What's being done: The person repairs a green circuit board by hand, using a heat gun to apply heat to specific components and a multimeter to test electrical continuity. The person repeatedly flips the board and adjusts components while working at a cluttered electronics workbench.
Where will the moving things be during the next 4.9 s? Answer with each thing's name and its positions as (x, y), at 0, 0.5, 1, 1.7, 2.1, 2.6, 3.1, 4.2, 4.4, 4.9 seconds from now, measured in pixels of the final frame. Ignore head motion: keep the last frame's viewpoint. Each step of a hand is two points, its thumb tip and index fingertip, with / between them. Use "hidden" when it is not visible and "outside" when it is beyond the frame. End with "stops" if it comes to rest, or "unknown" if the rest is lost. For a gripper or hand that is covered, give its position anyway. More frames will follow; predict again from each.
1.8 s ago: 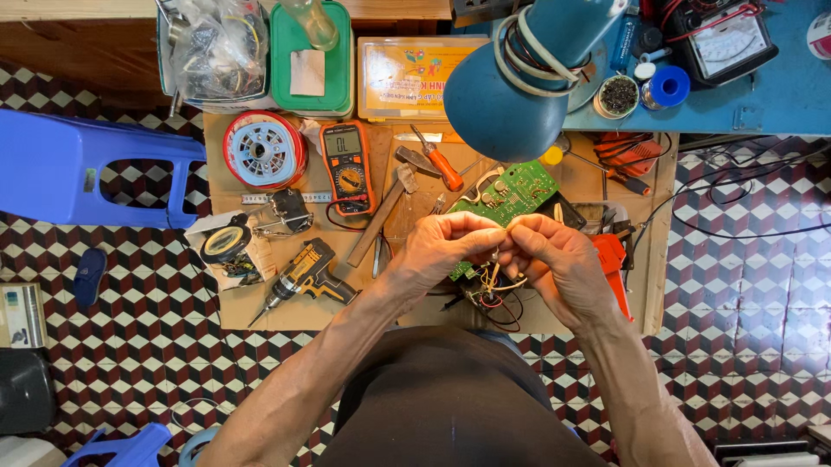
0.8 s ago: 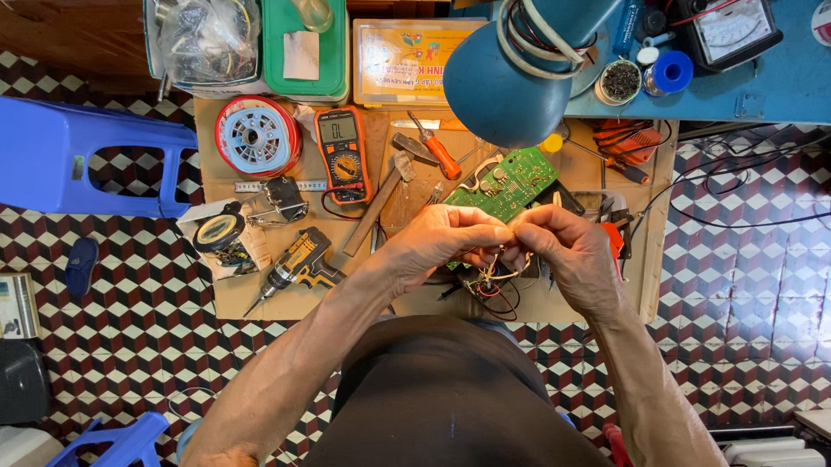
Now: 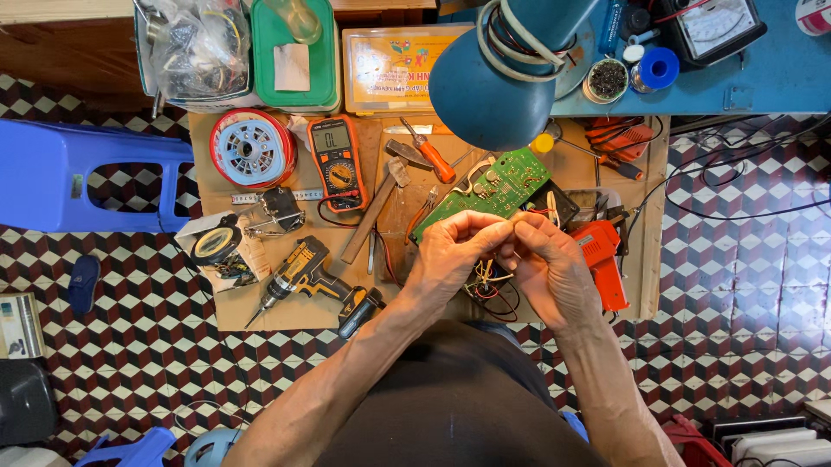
small electronic component with wire leads: (513, 222) (520, 226) (526, 227) (524, 228) (525, 226) (527, 230) (529, 229) (522, 230) stops
left hand: (501, 226)/(507, 228) (511, 230)/(514, 229) (515, 231)/(517, 229) (509, 230)/(514, 233) (513, 232)/(519, 233) (518, 236)/(523, 238) (516, 234)/(523, 234) (514, 233)/(515, 233) (514, 237)/(515, 236) (491, 215)/(507, 229)
right hand: (527, 226)/(515, 224) (533, 230)/(522, 229) (539, 230)/(526, 231) (539, 231)/(528, 228) (538, 231)/(531, 227) (541, 234)/(530, 235) (541, 234)/(533, 233) (538, 235)/(528, 231) stops

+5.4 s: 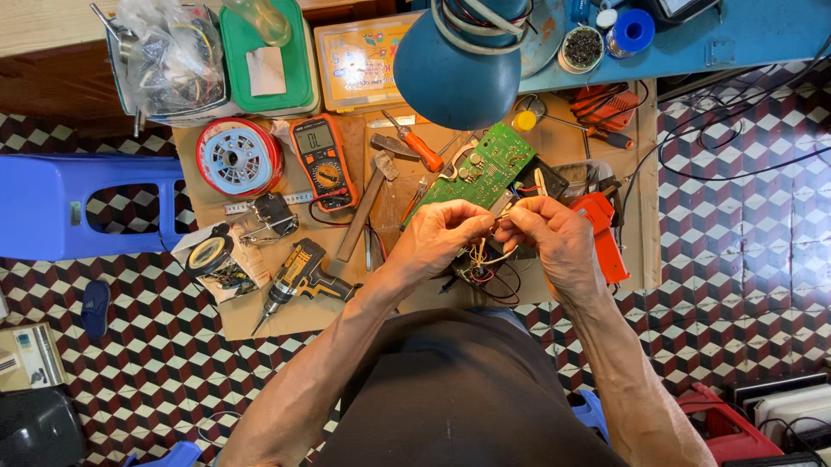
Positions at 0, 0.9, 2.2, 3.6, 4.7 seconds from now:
red soldering gun: (592, 213) (592, 213) (587, 219) (622, 146) (677, 107)
small electronic component with wire leads: (499, 217) (506, 222) (498, 214) (488, 200) (484, 207)
left hand: (486, 219)/(492, 225) (495, 224)/(498, 226) (494, 213)/(495, 220) (480, 203)/(482, 211) (479, 211)/(479, 218)
right hand: (521, 211)/(509, 217) (517, 217)/(508, 223) (610, 265)/(645, 226) (592, 165)/(590, 143) (616, 117)/(617, 124)

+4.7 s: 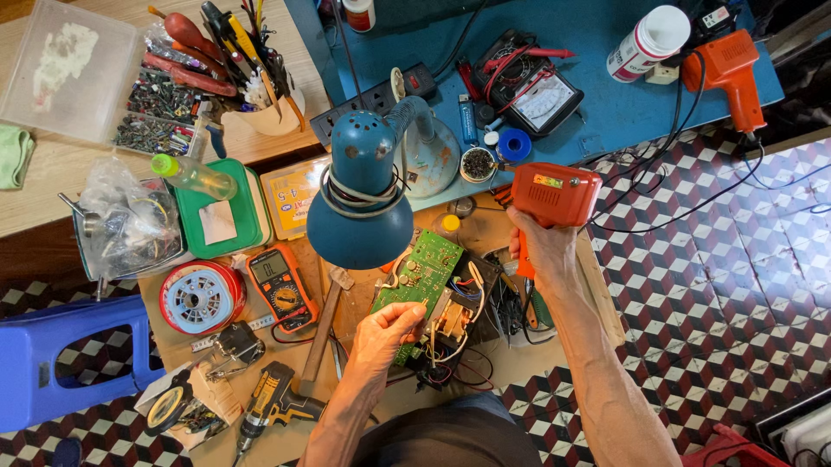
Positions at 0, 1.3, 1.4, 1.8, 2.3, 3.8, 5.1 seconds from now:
red soldering gun: (554, 196) (590, 235) (594, 230) (592, 217) (580, 214) (562, 207) (528, 288)
small electronic component with wire leads: (425, 305) (476, 253) (483, 250) (465, 265) (457, 267) (448, 267) (414, 260)
left hand: (420, 311)/(424, 315) (471, 258)/(470, 263) (480, 255)/(476, 260) (463, 269)/(462, 272) (455, 270)/(455, 276) (443, 272)/(445, 276) (408, 265)/(408, 265)
right hand: (511, 211)/(517, 214) (542, 244)/(540, 250) (545, 239)/(545, 241) (545, 226)/(546, 228) (535, 225)/(533, 229) (519, 219)/(520, 230) (491, 307)/(489, 305)

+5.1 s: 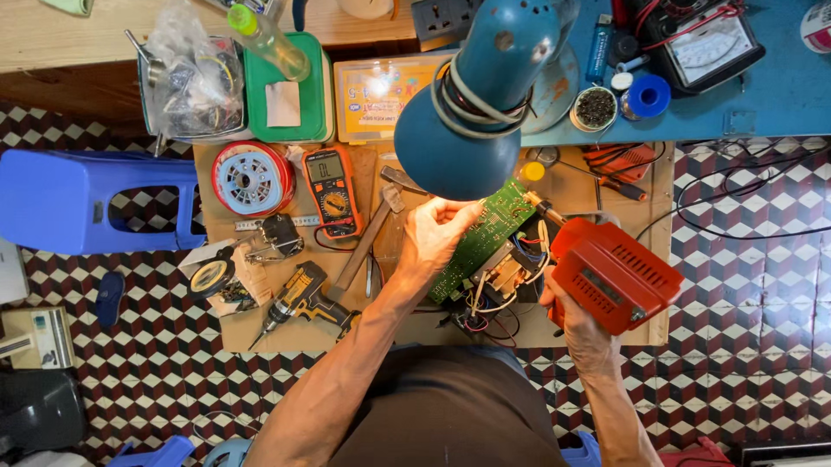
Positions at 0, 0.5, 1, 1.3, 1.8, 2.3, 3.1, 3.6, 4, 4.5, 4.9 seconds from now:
red soldering gun: (610, 275) (590, 280) (591, 276) (593, 276) (590, 275) (590, 274) (592, 275) (590, 273) (590, 274) (601, 293) (692, 314)
small electronic component with wire leads: (483, 204) (476, 207) (478, 206) (478, 207) (477, 206) (479, 205) (479, 205) (478, 206) (478, 206) (483, 207) (549, 177)
left hand: (477, 208)/(474, 208) (468, 211)/(468, 212) (468, 212)/(467, 214) (469, 212)/(468, 214) (468, 211)/(469, 212) (469, 210)/(469, 211) (469, 211)/(470, 212) (469, 210)/(470, 212) (469, 211)/(469, 213) (475, 214)/(476, 216) (539, 185)/(538, 187)
right hand: (552, 280)/(549, 277) (530, 296)/(523, 286) (531, 298)/(522, 283) (532, 297)/(526, 285) (528, 298)/(522, 283) (529, 297)/(524, 284) (531, 296)/(524, 285) (530, 295)/(524, 282) (531, 299)/(521, 281) (539, 298)/(538, 290) (622, 301)/(629, 288)

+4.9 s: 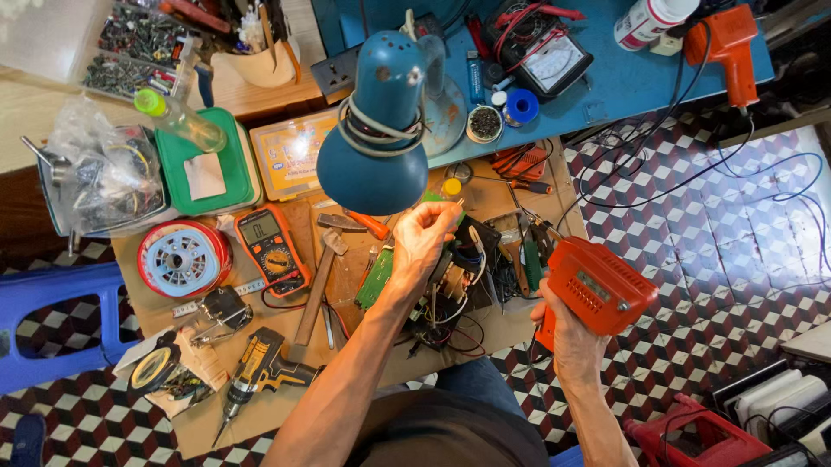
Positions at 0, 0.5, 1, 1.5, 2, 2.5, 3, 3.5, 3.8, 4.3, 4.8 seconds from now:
red soldering gun: (599, 285) (609, 206) (626, 224) (636, 231) (642, 218) (631, 202) (629, 198) stops
small electronic component with wire leads: (461, 202) (520, 149) (512, 153) (524, 145) (503, 135) (509, 137) stops
left hand: (454, 211)/(456, 213) (517, 153)/(512, 161) (511, 158)/(507, 164) (523, 153)/(519, 155) (500, 142)/(505, 147) stops
right hand: (544, 289)/(548, 278) (570, 214)/(571, 215) (588, 231)/(582, 231) (598, 238)/(593, 236) (600, 227)/(594, 224) (587, 214)/(583, 216) (583, 216)/(578, 214) stops

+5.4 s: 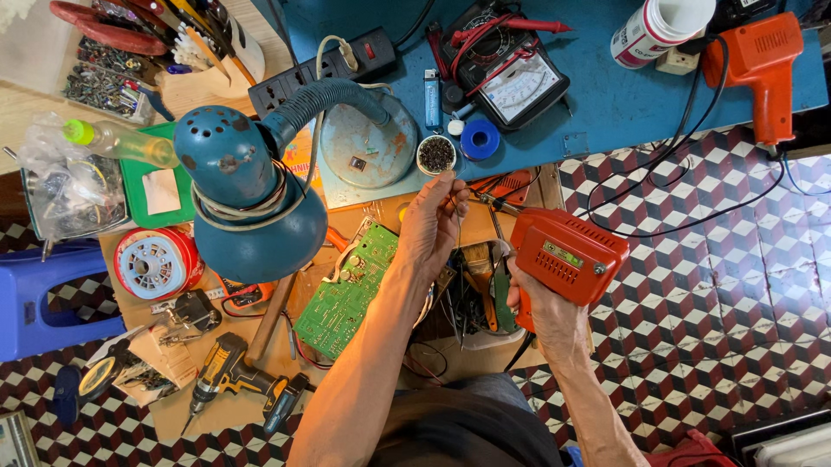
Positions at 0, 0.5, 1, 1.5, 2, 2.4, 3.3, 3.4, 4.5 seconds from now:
red soldering gun: (567, 256) (590, 269) (521, 318) (465, 313) (462, 306) (459, 308) (457, 308) (459, 308) (451, 305)
small electronic component with wire leads: (451, 169) (444, 187) (352, 259) (374, 249) (377, 250) (382, 253) stops
left hand: (443, 176)/(451, 179) (438, 192)/(442, 195) (347, 265)/(350, 264) (367, 247)/(363, 259) (374, 249)/(368, 257) (379, 252)/(370, 260) (383, 253)/(376, 256) (381, 254)/(374, 257) (376, 252)/(370, 261)
right hand: (514, 267)/(516, 263) (530, 277)/(538, 261) (466, 325)/(473, 305) (419, 323)/(426, 315) (421, 320)/(422, 326) (420, 322)/(422, 329) (417, 321)/(419, 326) (419, 321)/(420, 326) (414, 317)/(418, 320)

